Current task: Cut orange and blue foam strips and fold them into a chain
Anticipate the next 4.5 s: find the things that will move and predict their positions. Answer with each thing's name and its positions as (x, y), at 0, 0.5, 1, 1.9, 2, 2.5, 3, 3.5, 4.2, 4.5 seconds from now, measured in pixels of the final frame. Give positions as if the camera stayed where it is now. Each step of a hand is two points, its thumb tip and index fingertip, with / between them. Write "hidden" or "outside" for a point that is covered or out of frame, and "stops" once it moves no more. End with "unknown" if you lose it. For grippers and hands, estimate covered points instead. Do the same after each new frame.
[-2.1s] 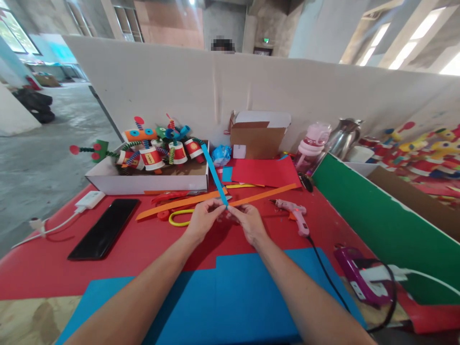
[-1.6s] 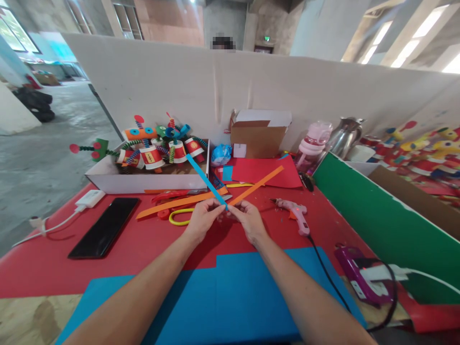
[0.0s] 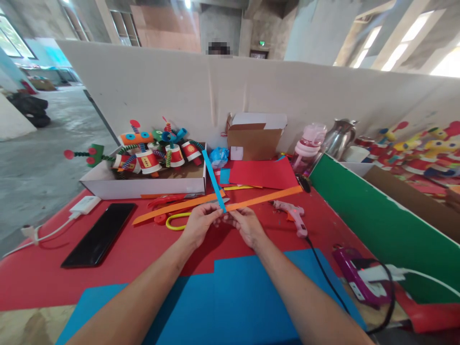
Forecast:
left hand: (227, 210)/(223, 213) (224, 214)/(223, 213) (226, 211)/(224, 212) (224, 209)/(219, 214) (224, 209)/(219, 214) (224, 208)/(219, 213) (225, 209)/(220, 214) (219, 202)/(218, 208) (227, 209)/(224, 211) (224, 208)/(222, 212)

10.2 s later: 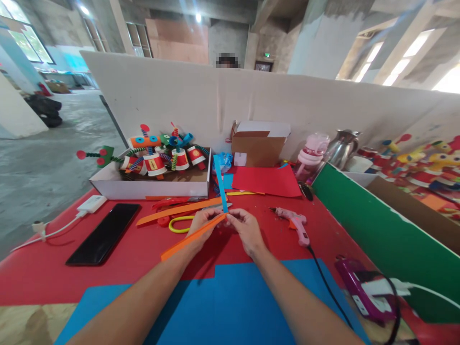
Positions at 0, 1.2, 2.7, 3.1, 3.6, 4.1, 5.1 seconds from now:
right hand: (226, 215)/(226, 215) (226, 215)/(228, 219) (230, 212)/(231, 217) (242, 203)/(242, 210) (275, 193)/(273, 197) (231, 214)/(230, 215) (227, 214)/(228, 215)

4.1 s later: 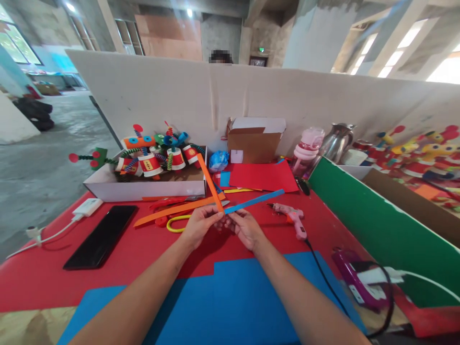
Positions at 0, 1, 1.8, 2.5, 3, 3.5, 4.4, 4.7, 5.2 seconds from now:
left hand: (227, 213)/(225, 217) (227, 214)/(225, 217) (229, 215)/(228, 211) (222, 212)/(220, 213) (219, 206)/(216, 213) (223, 209)/(221, 211) (225, 211)/(221, 213) (227, 213)/(222, 215) (226, 215)/(223, 216)

